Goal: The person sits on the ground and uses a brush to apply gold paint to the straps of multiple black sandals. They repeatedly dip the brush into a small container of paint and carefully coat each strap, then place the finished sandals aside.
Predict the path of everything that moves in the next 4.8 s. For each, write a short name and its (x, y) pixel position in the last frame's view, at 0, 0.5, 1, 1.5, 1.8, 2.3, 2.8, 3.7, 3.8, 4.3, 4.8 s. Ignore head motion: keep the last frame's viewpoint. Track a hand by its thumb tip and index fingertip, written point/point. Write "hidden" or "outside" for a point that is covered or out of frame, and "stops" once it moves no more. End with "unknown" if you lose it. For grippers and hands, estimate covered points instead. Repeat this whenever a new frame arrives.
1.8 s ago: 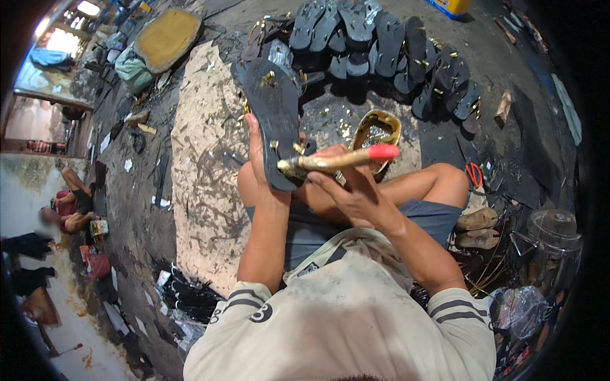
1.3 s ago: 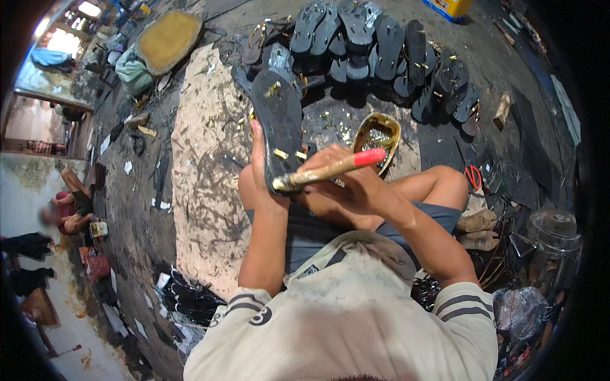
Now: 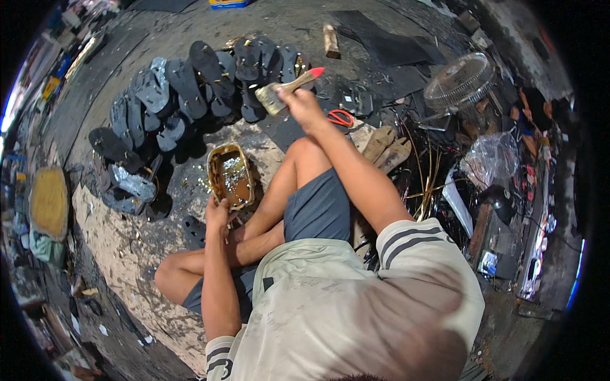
wooden paintbrush with red tip: (288, 89) (395, 115) (395, 106) (312, 82) (242, 147) (243, 130) (221, 209) (172, 333) stops
stained yellowish paint container: (231, 176) (170, 179) (147, 301) (171, 325) (161, 341) hidden hidden hidden hidden hidden hidden
small dark mat with stacked scraps: hidden hidden hidden (246, 89) (178, 235) (172, 334) (172, 327) stops
left hand: (228, 199)/(224, 192) (156, 213)/(154, 200) (159, 326)/(156, 321) (157, 321)/(150, 321) (187, 272)/(170, 258) (187, 337)/(199, 351) (194, 311)/(212, 300) (198, 329)/(214, 321) (213, 318)/(224, 316) (245, 301)/(230, 298) (237, 296)/(228, 295)
right hand: (282, 91)/(279, 94) (395, 108)/(393, 113) (394, 97)/(393, 100) (327, 77)/(309, 74) (228, 164)/(215, 165) (248, 112)/(232, 111) (209, 245)/(187, 245) (288, 119)/(284, 98) (326, 104)/(326, 83) (423, 48)/(419, 10) (223, 57)/(216, 52)

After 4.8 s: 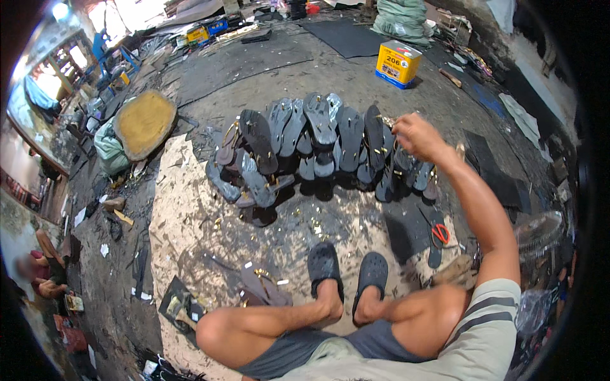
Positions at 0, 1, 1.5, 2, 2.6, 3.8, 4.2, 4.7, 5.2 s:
left hand: (264, 326)/(255, 321) (242, 216)/(247, 238) outside (103, 280)/(118, 290) (79, 122)/(83, 130) (215, 11)/(216, 15) (248, 13)/(246, 16) outside outside
right hand: (402, 141)/(398, 133) (479, 212)/(475, 211) (457, 153)/(459, 157) (245, 40)/(251, 47) (227, 60)/(234, 65) (284, 15)/(285, 18) outside (344, 1)/(345, 4) outside

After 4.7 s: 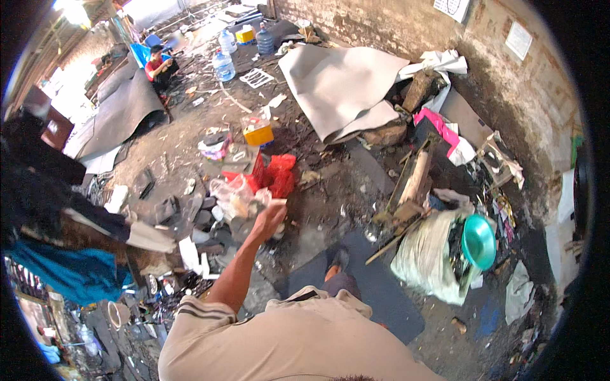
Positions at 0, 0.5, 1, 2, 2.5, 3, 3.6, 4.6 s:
left hand: (285, 215)/(286, 211) (274, 245)/(273, 249) (263, 65)/(262, 66) (227, 41)/(225, 44) (228, 52)/(228, 55) (199, 45)/(199, 45) (208, 30)/(208, 32) (236, 32)/(234, 36)
right hand: (372, 328)/(372, 329) (385, 135)/(384, 137) (361, 132)/(362, 135) (286, 55)/(288, 58) (258, 23)/(258, 25) (249, 39)/(249, 40) (233, 28)/(234, 30) (233, 26)/(234, 27)

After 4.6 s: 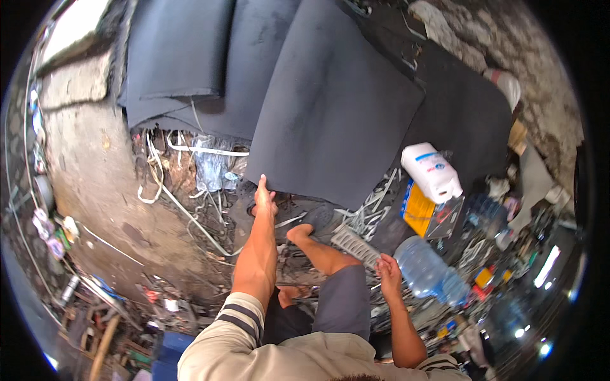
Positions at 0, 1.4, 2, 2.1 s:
large folded dark grey rubber sheet: (329, 107) (379, 112) (347, 73) (347, 74)
left hand: (263, 178)/(265, 187) (247, 114)/(258, 130) (375, 98)/(354, 102) (371, 102)/(350, 105)
right hand: (382, 264)/(382, 258) (428, 163)/(409, 177) (381, 133)/(362, 134) (380, 139)/(361, 140)

